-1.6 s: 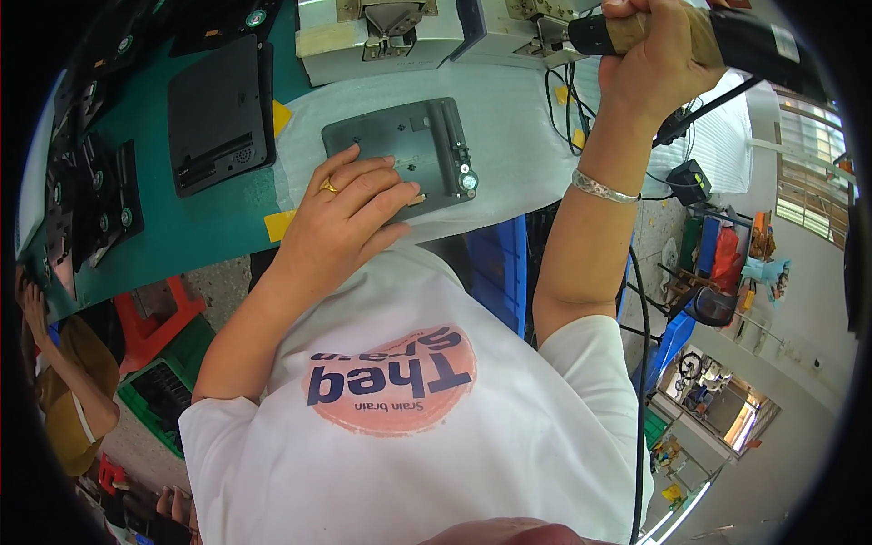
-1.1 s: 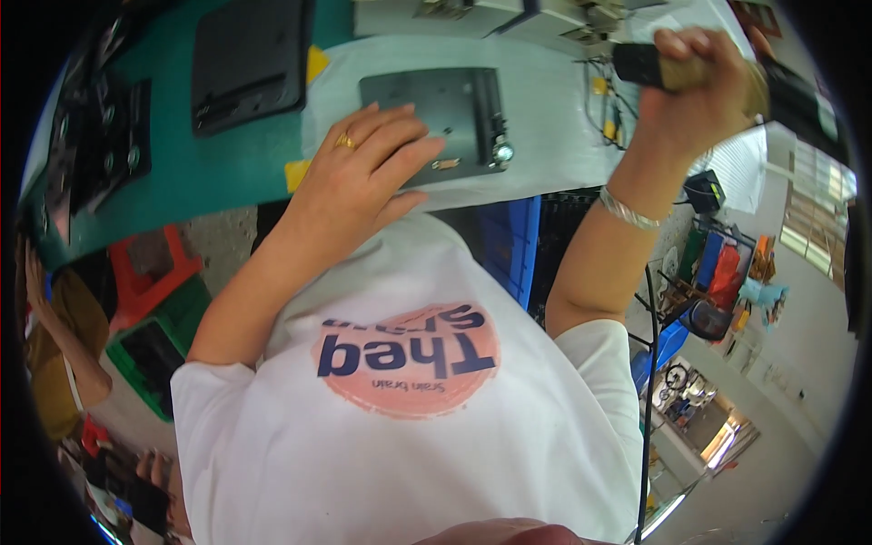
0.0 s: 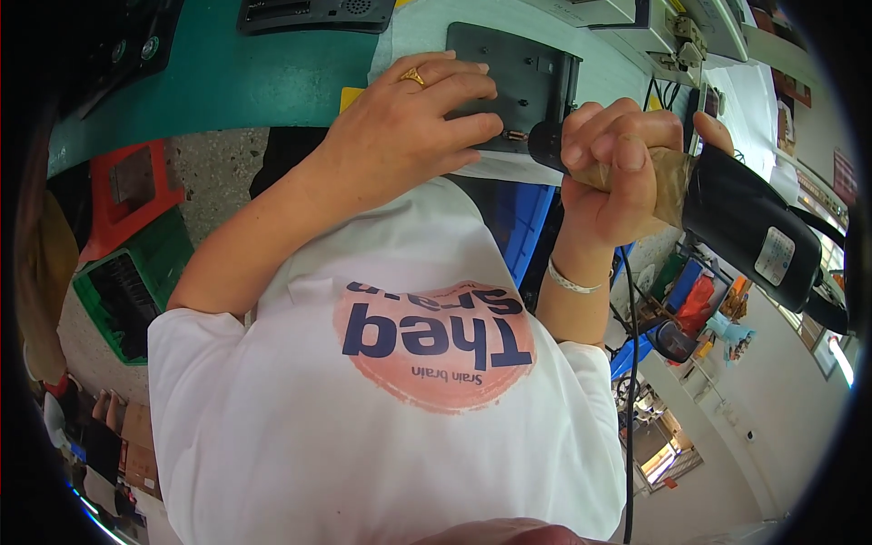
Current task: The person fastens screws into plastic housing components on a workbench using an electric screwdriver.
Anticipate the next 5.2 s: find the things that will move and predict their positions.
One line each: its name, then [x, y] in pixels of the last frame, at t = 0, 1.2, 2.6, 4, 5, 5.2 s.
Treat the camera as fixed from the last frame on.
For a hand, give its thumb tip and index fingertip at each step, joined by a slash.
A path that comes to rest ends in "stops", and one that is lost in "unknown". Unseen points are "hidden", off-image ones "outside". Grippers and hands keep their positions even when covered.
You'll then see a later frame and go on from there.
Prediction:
black electric screwdriver with taped grip: [685, 189] [715, 211] [688, 176] [689, 196] [680, 216] [682, 204]
black plastic housing plate: [504, 90] [506, 89] [619, 136] [625, 151] [580, 103] [580, 97]
left hand: [463, 153]/[488, 123] [474, 145]/[525, 96] [614, 169]/[647, 153] [568, 175]/[634, 180] [506, 103]/[551, 101] [525, 125]/[564, 127]
right hand: [624, 135]/[705, 110] [684, 157]/[709, 135] [662, 149]/[683, 116] [652, 163]/[685, 144] [624, 187]/[685, 159] [639, 172]/[684, 148]

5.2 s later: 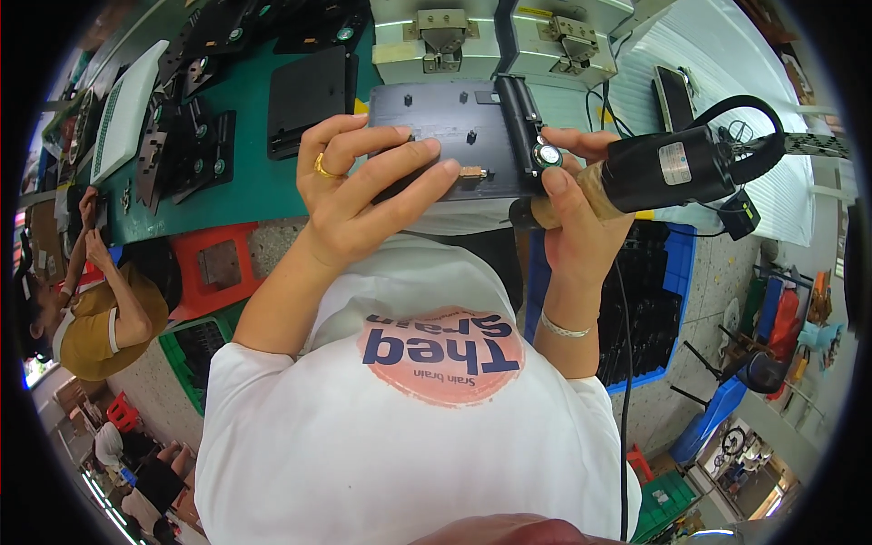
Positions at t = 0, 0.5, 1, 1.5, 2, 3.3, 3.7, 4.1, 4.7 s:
black electric screwdriver with taped grip: [610, 184] [637, 187] [704, 396] [689, 377] [685, 389] [682, 240] [650, 191] [635, 166] [699, 228]
black plastic housing plate: [456, 140] [463, 136] [454, 149] [450, 155] [386, 158] [317, 115] stops
black plastic housing plate: [154, 157] [154, 157] [154, 157] [154, 157] [154, 157] [154, 157] [164, 146] [162, 151] [449, 187]
left hand: [429, 177]/[440, 167] [432, 166]/[426, 143] [416, 163]/[404, 146] [404, 165]/[395, 146] [350, 190]/[326, 173] [285, 141]/[242, 99] [174, 175]/[148, 119] [172, 173]/[137, 116] [475, 251]/[486, 164]
right hand: [541, 175]/[587, 131] [596, 177]/[618, 130] [704, 484]/[733, 459] [679, 509]/[706, 481] [646, 519]/[710, 470] [638, 296]/[689, 233] [618, 243]/[658, 172] [609, 215]/[648, 140] [673, 257]/[709, 196]

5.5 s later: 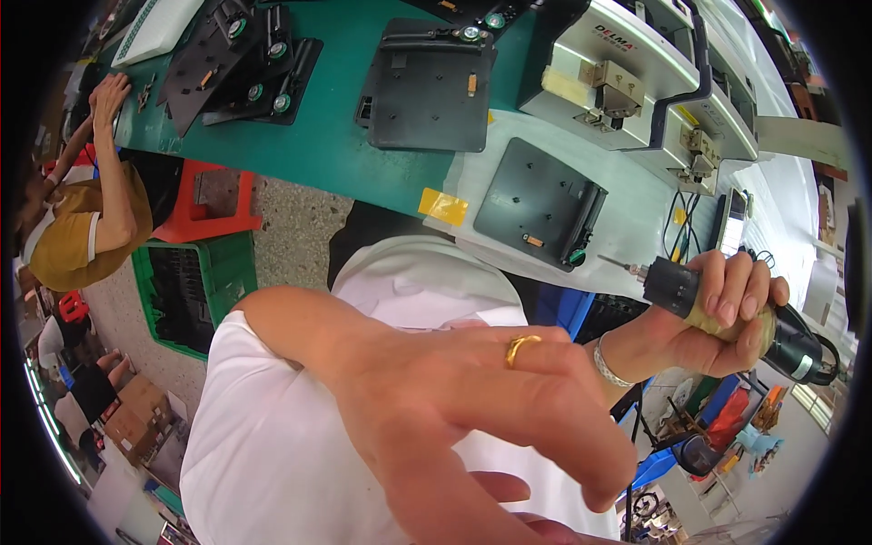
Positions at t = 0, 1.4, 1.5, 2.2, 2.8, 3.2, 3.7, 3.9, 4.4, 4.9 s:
black electric screwdriver with taped grip: [756, 324] [771, 184] [771, 181] [758, 144] [750, 304] [746, 310] [736, 307] [732, 297] [723, 278] [709, 274]
black plastic housing plate: [540, 204] [546, 205] [546, 204] [536, 198] [535, 194] [528, 192] [530, 190] stops
left hand: [521, 484]/outside [543, 263]/[569, 218] [543, 263]/[567, 216] [543, 256]/[555, 197] [564, 258]/[576, 238] [562, 260]/[586, 245] [564, 254]/[580, 242] [563, 250]/[574, 243] [543, 253]/[571, 247] [546, 259]/[574, 250]
right hand: [755, 339]/[783, 295] [744, 131]/[779, 119] [743, 129]/[778, 117] [719, 60]/[745, 39] [734, 277]/[770, 240] [735, 291]/[768, 261] [721, 285]/[754, 249] [715, 270]/[745, 234] [699, 253]/[732, 216] [661, 235]/[716, 208]

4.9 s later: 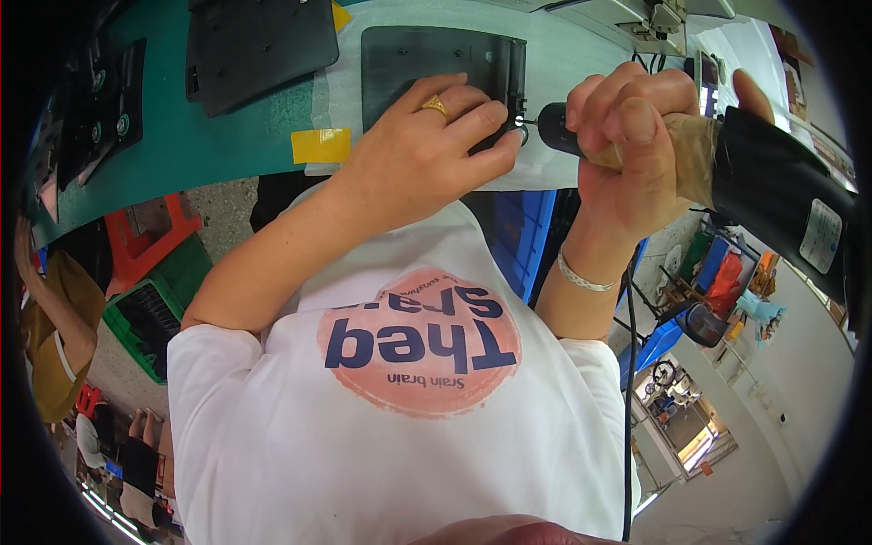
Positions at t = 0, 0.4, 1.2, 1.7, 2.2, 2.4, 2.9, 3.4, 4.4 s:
black electric screwdriver with taped grip: [713, 161] [714, 147] [783, 45] [795, 61] hidden hidden [725, 202] [712, 192] [695, 183]
right hand: [630, 106]/[703, 64] [638, 86]/[708, 66] unknown

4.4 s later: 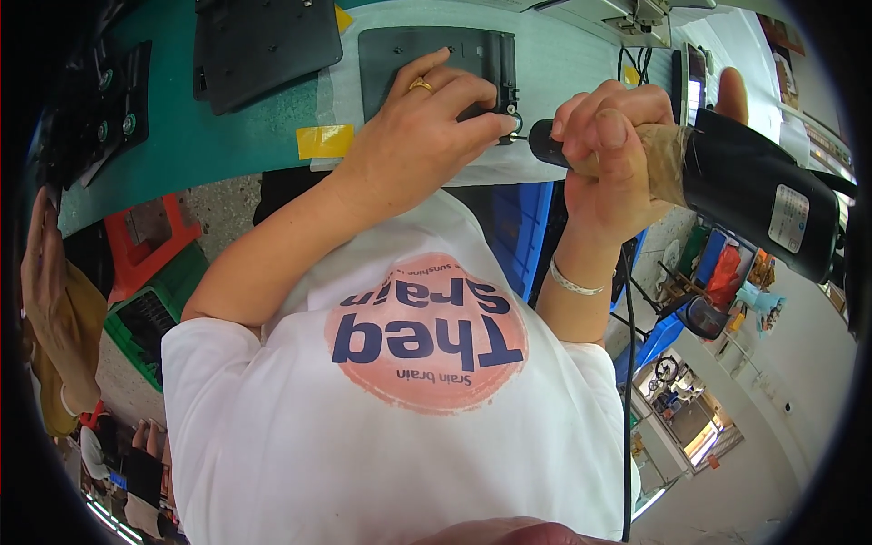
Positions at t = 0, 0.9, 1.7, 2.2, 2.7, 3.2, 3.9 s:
black electric screwdriver with taped grip: [684, 163] [801, 142] [787, 76] [699, 169] [662, 153] [647, 139] [631, 135]
left hand: [482, 140]/[503, 130] [473, 142]/[498, 131] [479, 143]/[501, 116] [438, 157]/[447, 127] [430, 148]/[434, 135] [429, 148]/[435, 135] [440, 141]/[444, 125]
right hand: [602, 110]/[692, 74] [783, 77]/[800, 90] [772, 41]/[763, 13] [642, 130]/[708, 74] [580, 106]/[663, 48] [552, 96]/[636, 29] [501, 103]/[598, 41]

